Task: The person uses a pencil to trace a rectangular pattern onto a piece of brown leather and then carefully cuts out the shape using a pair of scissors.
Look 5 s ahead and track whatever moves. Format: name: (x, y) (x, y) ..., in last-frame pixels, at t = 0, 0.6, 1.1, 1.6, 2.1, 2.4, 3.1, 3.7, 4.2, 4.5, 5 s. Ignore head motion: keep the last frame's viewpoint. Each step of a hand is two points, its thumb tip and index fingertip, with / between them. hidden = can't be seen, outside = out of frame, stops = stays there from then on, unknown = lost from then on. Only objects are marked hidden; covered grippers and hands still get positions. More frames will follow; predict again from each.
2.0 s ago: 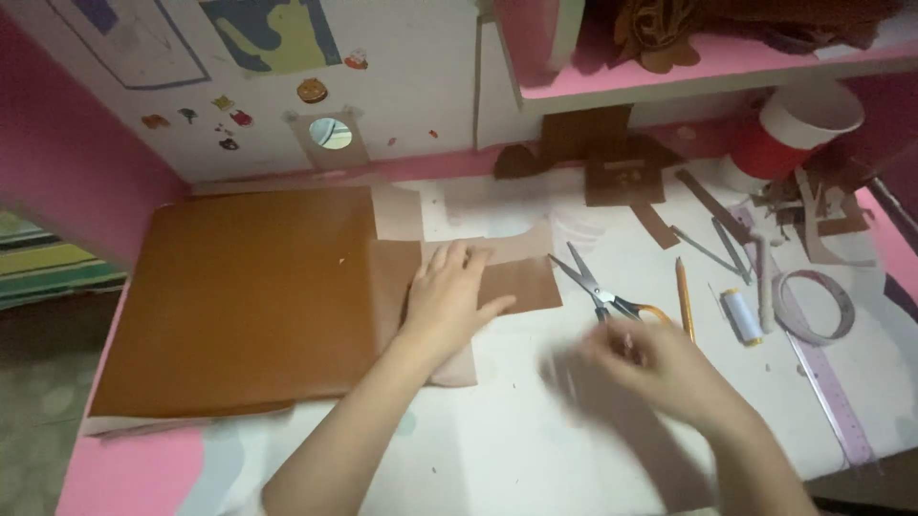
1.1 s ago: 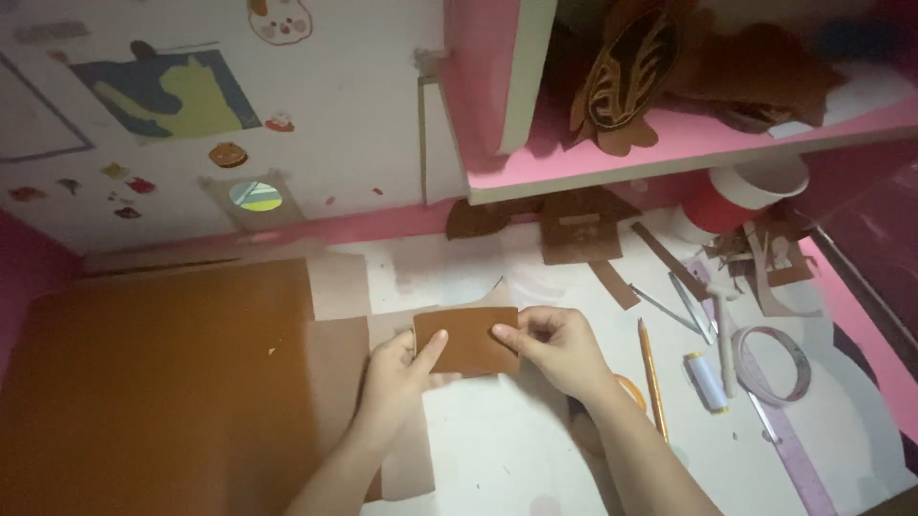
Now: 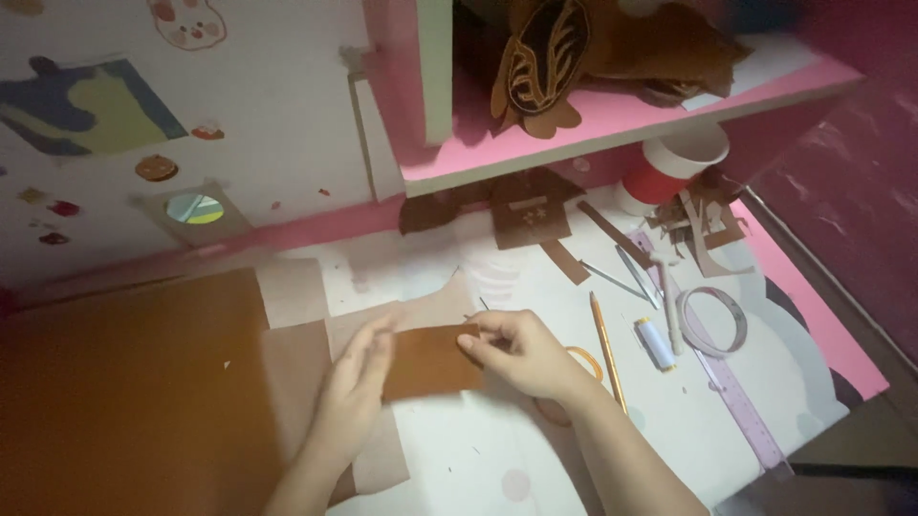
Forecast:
small brown leather rectangle: (430, 361) (467, 400) (434, 407) (434, 407) (446, 396) (446, 398) (455, 401) stops
small leather template strip: (564, 261) (558, 255) (499, 359) (472, 395) (472, 405) (448, 392) (439, 399) (461, 386) (455, 389) (454, 390) (443, 392)
orange pencil: (608, 354) (608, 354) (608, 354) (608, 354) (595, 387) (649, 372) (541, 375) (550, 402) (575, 393) (560, 394) (557, 403)
left hand: (398, 339)/(404, 321) (442, 396)/(448, 379) (449, 504)/(473, 475) outside (471, 458)/(464, 402) (470, 467)/(450, 401) (466, 468)/(450, 411) (451, 400)/(452, 380) (453, 405)/(460, 376) (444, 409)/(461, 375) (461, 454)/(460, 400)
right hand: (464, 338)/(470, 358) (565, 269)/(575, 271) (515, 364)/(523, 360) (524, 392)/(522, 372) (599, 361)/(602, 346) (632, 348)/(626, 332) (491, 360)/(504, 364) (479, 360)/(496, 365) (493, 345)/(512, 352) (482, 348)/(490, 350) (495, 351)/(509, 351)

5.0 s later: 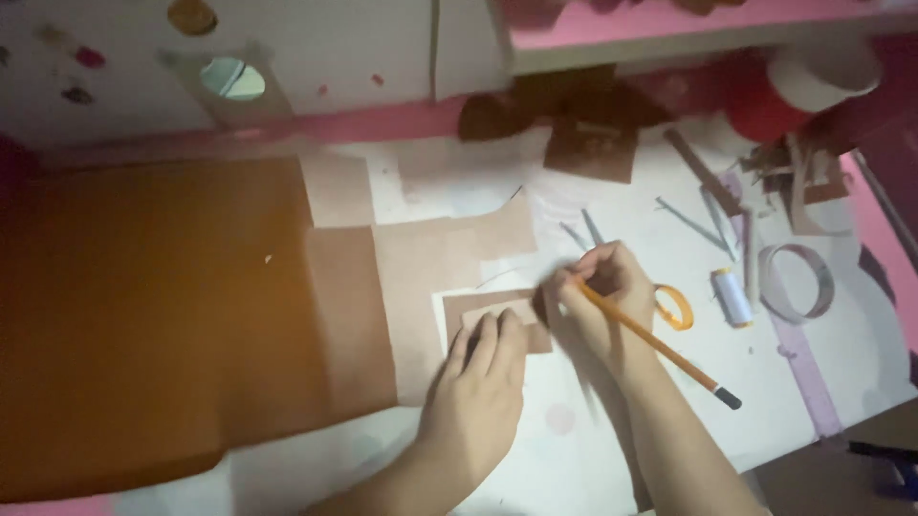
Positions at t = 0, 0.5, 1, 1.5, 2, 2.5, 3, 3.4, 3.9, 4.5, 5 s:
orange pencil: (653, 340) (620, 302) (614, 310) (619, 303) (622, 302) (620, 300) (623, 311) (629, 315) (612, 337) (615, 356) (608, 347)
right hand: (565, 278)/(581, 280) (536, 285)/(565, 316) (535, 291)/(564, 319) (536, 287)/(569, 316) (541, 289)/(570, 315) (531, 284)/(564, 314) (540, 285)/(566, 316) (548, 293)/(574, 319) (543, 286)/(565, 297) (541, 309)/(571, 339) (528, 307)/(541, 336)

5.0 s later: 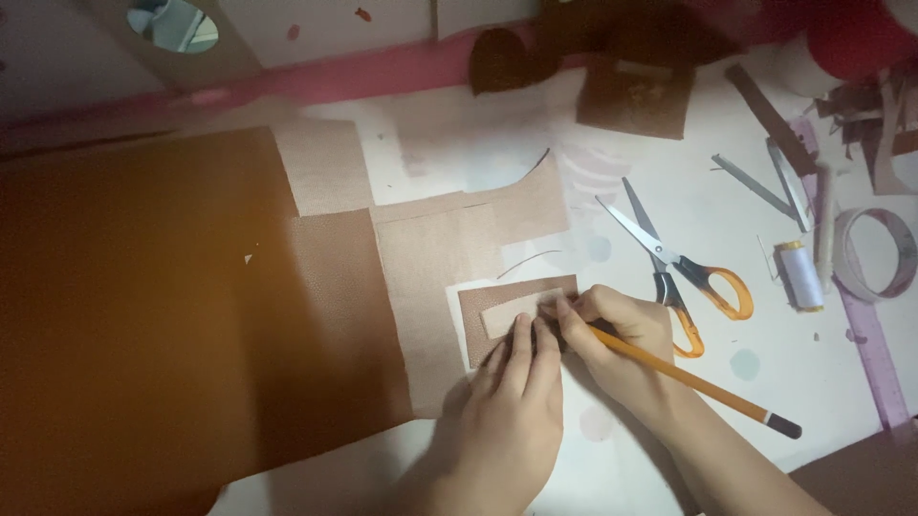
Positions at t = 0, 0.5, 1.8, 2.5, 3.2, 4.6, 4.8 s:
orange pencil: (674, 373) (683, 369) (698, 360) (691, 356) (691, 369) (679, 317) (663, 323)
left hand: (541, 374)/(543, 326) (542, 374)/(544, 323) (542, 381)/(544, 324) (542, 385)/(545, 323) (540, 381)/(544, 324) (535, 396)/(535, 341) (539, 386)/(533, 335)
right hand: (561, 305)/(577, 339) (571, 306)/(589, 344) (592, 303)/(625, 337) (585, 291)/(619, 330) (586, 300)/(617, 339) (575, 274)/(600, 325) (560, 280)/(578, 331)

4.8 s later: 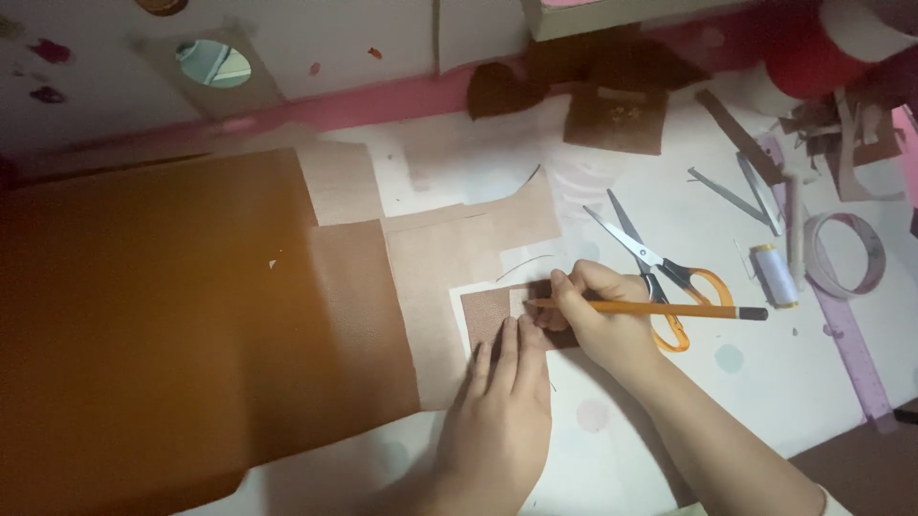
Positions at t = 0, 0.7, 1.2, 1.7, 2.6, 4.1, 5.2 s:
small leather template strip: (522, 312) (522, 312) (522, 312) (521, 329) (537, 340) (530, 320) (530, 320)
orange pencil: (645, 308) (649, 323) (645, 325) (745, 402) (649, 403) (634, 299) (636, 317)
left hand: (538, 370)/(530, 324) (538, 369)/(528, 322) (539, 369)/(528, 324) (532, 352)/(504, 307) (539, 347)/(528, 336) (531, 387)/(523, 340) (539, 384)/(526, 339)
right hand: (553, 274)/(571, 319) (559, 274)/(573, 318) (554, 283)/(564, 327) (669, 312)/(676, 361) (570, 344)/(575, 318) (532, 283)/(572, 323) (537, 289)/(574, 320)

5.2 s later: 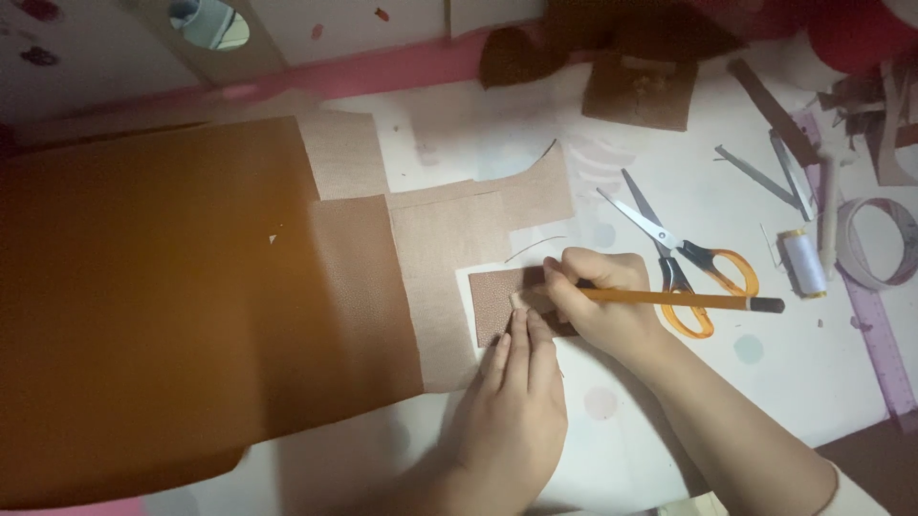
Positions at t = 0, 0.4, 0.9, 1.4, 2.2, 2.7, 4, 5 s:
small leather template strip: (541, 300) (541, 300) (565, 314) (560, 302) (566, 296) stops
orange pencil: (657, 298) (675, 279) (695, 328) (707, 308) (696, 331) (698, 355) (666, 408) (680, 353)
left hand: (550, 365)/(537, 318) (550, 364)/(538, 316) (560, 394)/(573, 346) (551, 385)/(555, 334) (556, 382)/(555, 328) (553, 385)/(555, 331) (548, 382)/(549, 335) (545, 383)/(548, 333)
right hand: (551, 266)/(590, 300) (572, 264)/(598, 300) (584, 271)/(602, 299) (587, 270)/(622, 313) (593, 282)/(620, 322) (601, 295)/(628, 333) (569, 330)/(579, 362) (583, 293)/(610, 305)

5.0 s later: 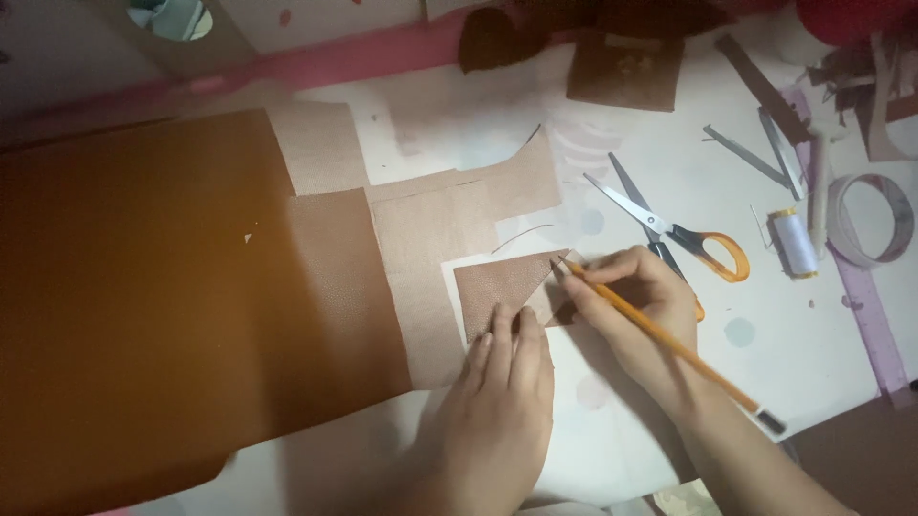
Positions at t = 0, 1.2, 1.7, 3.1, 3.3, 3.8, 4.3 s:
small leather template strip: (548, 292) (548, 292) (548, 292) (531, 286) stops
orange pencil: (670, 343) (692, 323) (696, 321) (690, 377) (686, 378) (674, 357) (670, 365)
left hand: (533, 378)/(536, 326) (528, 376)/(532, 322) (538, 368)/(527, 314) (543, 327)/(531, 294) (538, 330)/(532, 294) stops
right hand: (569, 284)/(597, 296) (581, 291)/(624, 323) (585, 284)/(623, 319) (598, 291)/(588, 307) (585, 288)/(605, 316) (565, 298)/(594, 341) (573, 292)/(598, 337)

